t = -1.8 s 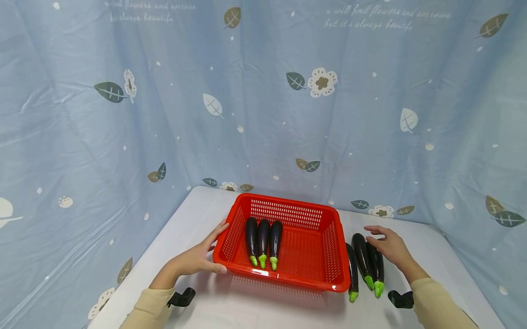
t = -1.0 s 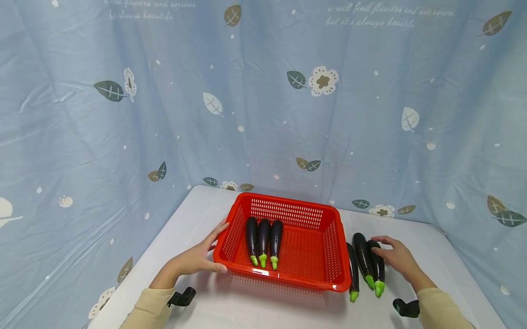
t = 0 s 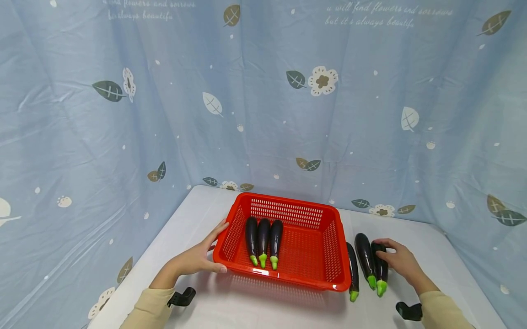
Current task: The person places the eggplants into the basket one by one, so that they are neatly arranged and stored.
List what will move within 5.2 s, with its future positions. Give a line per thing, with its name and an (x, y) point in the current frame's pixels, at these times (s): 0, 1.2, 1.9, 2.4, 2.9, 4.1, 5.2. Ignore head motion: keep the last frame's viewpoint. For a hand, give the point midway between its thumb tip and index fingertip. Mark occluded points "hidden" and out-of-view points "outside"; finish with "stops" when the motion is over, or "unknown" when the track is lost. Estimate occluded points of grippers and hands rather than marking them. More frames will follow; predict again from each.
purple eggplant with green stem: (380, 265) (381, 260) (375, 253) (370, 249) (366, 243) (353, 230) (332, 224)
right hand: (378, 249) (380, 244) (374, 239) (369, 235) (364, 230) (351, 215) (330, 208)

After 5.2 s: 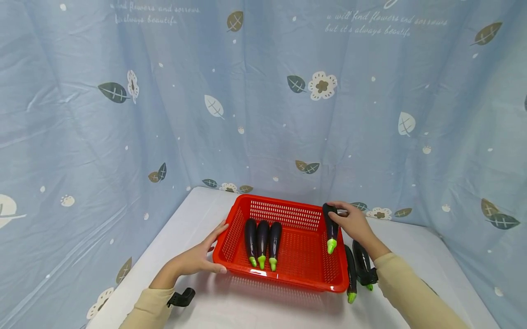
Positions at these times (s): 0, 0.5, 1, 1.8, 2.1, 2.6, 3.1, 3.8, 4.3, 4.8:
purple eggplant with green stem: (331, 226) (322, 223) (309, 228) (298, 238) (296, 240) (293, 243) (287, 245) stops
right hand: (329, 210) (318, 208) (303, 212) (292, 223) (290, 225) (287, 229) (285, 234) (288, 231) (292, 227) (303, 220)

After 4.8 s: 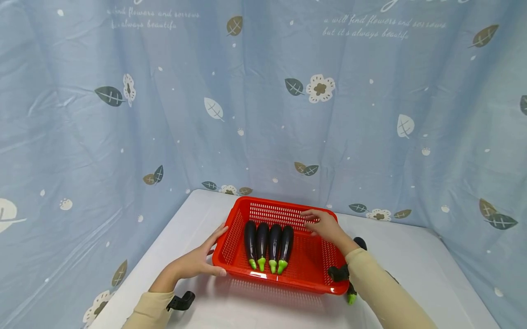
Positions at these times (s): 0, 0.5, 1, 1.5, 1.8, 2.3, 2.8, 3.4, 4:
purple eggplant with green stem: (361, 245) (361, 245) (361, 245) (361, 245) (361, 245) (361, 245) (361, 245) (358, 261) (362, 261)
right hand: (302, 222) (312, 215) (326, 215) (335, 218) (341, 222) (348, 227) (359, 236) (361, 246) (361, 250)

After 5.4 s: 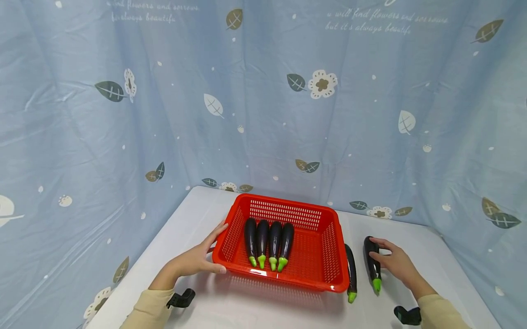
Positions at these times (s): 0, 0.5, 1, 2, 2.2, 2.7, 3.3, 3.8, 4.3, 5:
purple eggplant with green stem: (373, 262) (369, 258) (367, 255) (360, 245) (359, 243) (355, 240) (347, 235) (339, 233) (329, 229) (317, 227)
right hand: (371, 248) (368, 245) (364, 242) (357, 232) (356, 231) (352, 227) (344, 221) (335, 218) (326, 215) (314, 214)

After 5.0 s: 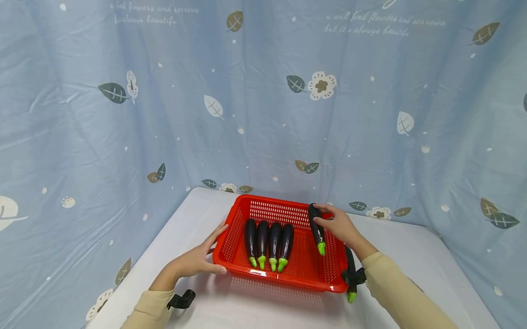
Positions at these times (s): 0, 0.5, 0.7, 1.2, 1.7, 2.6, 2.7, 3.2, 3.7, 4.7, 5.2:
purple eggplant with green stem: (317, 228) (309, 234) (307, 237) (303, 243) (299, 249) stops
right hand: (313, 214) (303, 222) (301, 226) (298, 233) (295, 237) (301, 231) (301, 230) (307, 225) (318, 220) (343, 229) (347, 243)

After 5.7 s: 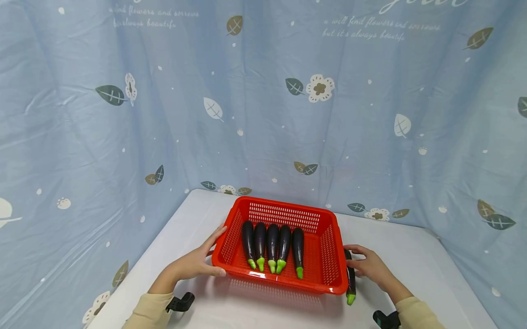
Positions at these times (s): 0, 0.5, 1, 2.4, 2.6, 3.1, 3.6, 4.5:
purple eggplant with green stem: (351, 275) (353, 274) (366, 275) (365, 269) (366, 265) (365, 257) (365, 248) (385, 269)
right hand: (343, 257) (349, 258) (362, 259) (364, 256) (365, 253) (364, 246) (363, 239) (360, 235)

